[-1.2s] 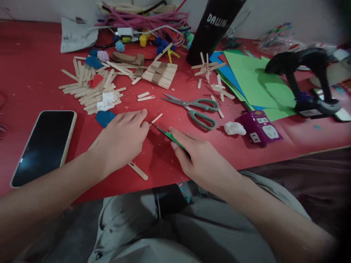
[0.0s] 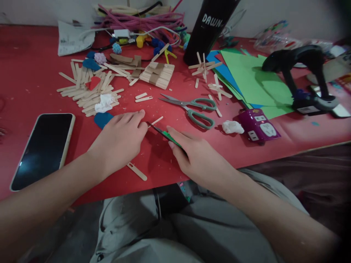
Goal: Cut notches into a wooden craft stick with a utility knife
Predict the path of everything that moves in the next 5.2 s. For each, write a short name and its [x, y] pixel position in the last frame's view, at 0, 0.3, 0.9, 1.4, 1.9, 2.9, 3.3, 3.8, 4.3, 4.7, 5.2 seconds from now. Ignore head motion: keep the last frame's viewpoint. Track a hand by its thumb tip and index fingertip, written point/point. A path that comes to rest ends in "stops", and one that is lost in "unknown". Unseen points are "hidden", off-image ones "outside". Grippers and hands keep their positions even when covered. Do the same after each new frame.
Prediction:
green and black utility knife: [168, 137] [169, 139] [178, 139] [177, 141] [175, 142] [174, 141] [174, 141] [174, 142] [173, 142] [173, 142] [168, 138]
right hand: [172, 142]/[162, 129] [172, 145]/[164, 130] [179, 144]/[170, 146] [179, 147]/[164, 139] [177, 147]/[165, 135] [175, 148]/[165, 134] [175, 148]/[166, 133] [176, 147]/[166, 133] [175, 148]/[165, 132] [177, 149]/[166, 132] [177, 151]/[164, 131]

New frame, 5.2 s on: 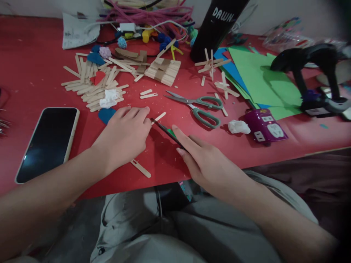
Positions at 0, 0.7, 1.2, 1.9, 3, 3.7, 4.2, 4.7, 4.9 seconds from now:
green and black utility knife: [173, 136] [172, 135] [174, 137] [173, 137] [164, 130] [172, 136] [168, 133] [171, 135] [174, 136]
right hand: [182, 149]/[169, 129] [182, 148]/[169, 127] [182, 152]/[169, 130] [184, 152]/[171, 130] [181, 150]/[164, 124] [184, 152]/[170, 129] [181, 150]/[165, 125] [184, 150]/[168, 127] [186, 153]/[171, 130]

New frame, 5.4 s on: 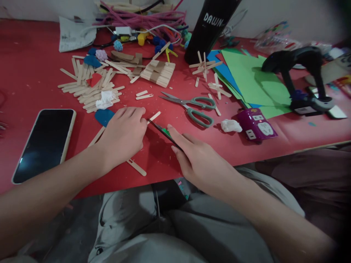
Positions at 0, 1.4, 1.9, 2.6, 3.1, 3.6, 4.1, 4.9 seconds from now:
green and black utility knife: [167, 135] [167, 135] [162, 131] [169, 136] [171, 134] [171, 134] [172, 135] [176, 141]
left hand: [132, 130]/[139, 127] [132, 132]/[142, 125] [134, 130]/[142, 125] [135, 129]/[140, 125] [135, 128]/[141, 123] [134, 128]/[141, 125] [138, 125]/[142, 125] [138, 129]/[143, 129]
right hand: [177, 149]/[164, 127] [176, 149]/[163, 127] [177, 147]/[160, 123] [181, 149]/[167, 129] [179, 144]/[166, 125] [179, 146]/[166, 126] [180, 146]/[167, 126] [183, 149]/[169, 133]

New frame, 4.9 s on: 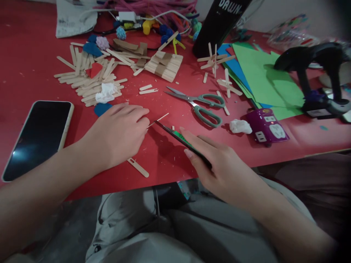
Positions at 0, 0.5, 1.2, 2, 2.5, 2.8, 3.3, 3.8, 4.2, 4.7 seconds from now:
left hand: [141, 126]/[145, 126] [138, 127]/[145, 129] [139, 126]/[145, 129] [140, 127]/[146, 129] [140, 127]/[146, 130] [141, 127]/[145, 128] [138, 128]/[146, 129] [136, 128]/[144, 126] [135, 134]/[149, 125] [136, 135]/[147, 122]

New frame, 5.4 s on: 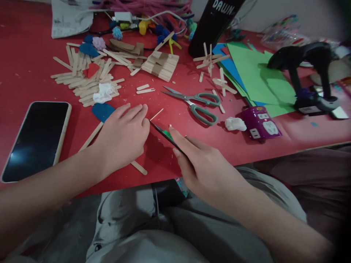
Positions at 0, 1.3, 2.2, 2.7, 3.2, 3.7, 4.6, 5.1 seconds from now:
green and black utility knife: [171, 138] [174, 140] [173, 143] [172, 139] [172, 139] [175, 143] [180, 144] [182, 143]
wooden craft stick: [151, 119] [150, 120] [149, 120] [151, 120] [150, 119] [149, 121] [143, 128] [143, 130]
left hand: [138, 134]/[147, 122] [137, 127]/[143, 126] [135, 131]/[145, 125] [134, 129]/[145, 125] [134, 128]/[144, 124] [142, 127]/[141, 133] [142, 143]/[136, 137] [140, 142]/[153, 120]
right hand: [180, 151]/[166, 131] [181, 149]/[168, 130] [181, 153]/[168, 133] [179, 150]/[168, 129] [179, 149]/[167, 130] [181, 151]/[168, 133] [184, 150]/[168, 136] [187, 149]/[170, 138]

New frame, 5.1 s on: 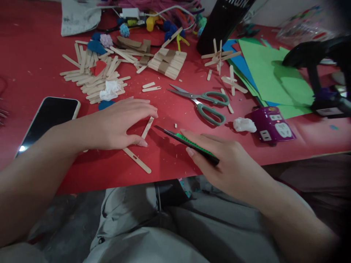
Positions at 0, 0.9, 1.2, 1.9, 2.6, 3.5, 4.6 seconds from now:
green and black utility knife: [187, 142] [190, 141] [192, 132] [188, 103] [187, 113] [178, 134] [173, 135]
wooden craft stick: [148, 128] [147, 124] [150, 123] [156, 126] [159, 122] [142, 117] [145, 115]
left hand: [144, 140]/[158, 118] [154, 138]/[167, 105] [152, 139]/[169, 106] [149, 136]/[179, 116] [151, 116]/[150, 110] [141, 99]/[141, 104] [145, 100]/[144, 107]
right hand: [192, 148]/[175, 137] [188, 144]/[178, 138] [191, 137]/[185, 130] [163, 118]/[176, 116] [163, 132]/[180, 124] [173, 139]/[174, 145] [174, 141]/[165, 138]

